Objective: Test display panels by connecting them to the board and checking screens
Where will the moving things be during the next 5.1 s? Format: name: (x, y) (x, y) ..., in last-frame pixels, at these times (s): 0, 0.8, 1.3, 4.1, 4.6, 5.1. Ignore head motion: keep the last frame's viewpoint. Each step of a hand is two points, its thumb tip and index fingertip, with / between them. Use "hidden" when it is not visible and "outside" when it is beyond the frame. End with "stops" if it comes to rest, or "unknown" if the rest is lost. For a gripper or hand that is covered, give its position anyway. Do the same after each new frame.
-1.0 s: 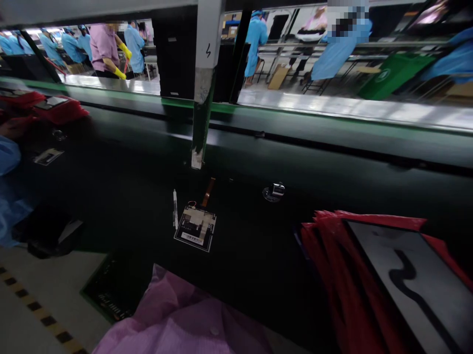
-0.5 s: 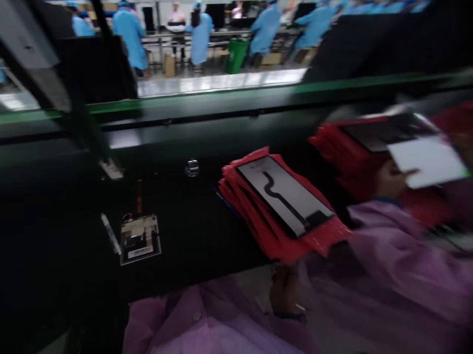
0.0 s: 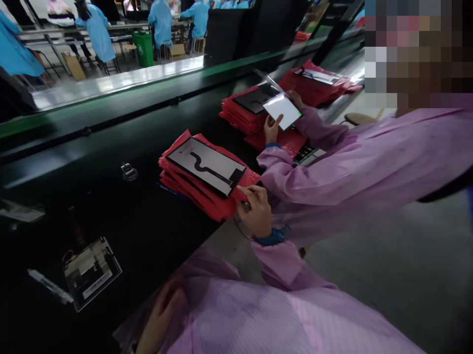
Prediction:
display panel on red bubble-wrap sleeve: (207, 166) (177, 226) (154, 236) (152, 217) stops
left hand: (177, 288)/(180, 278) (161, 252)/(164, 243) (143, 264)/(125, 255) (211, 219)/(206, 213) (201, 221)/(197, 209) (200, 222)/(196, 208)
right hand: (239, 199)/(236, 188) (196, 288)/(180, 292) (137, 182)/(124, 169) (205, 198)/(202, 201) (214, 197)/(211, 196) (224, 189)/(222, 187)

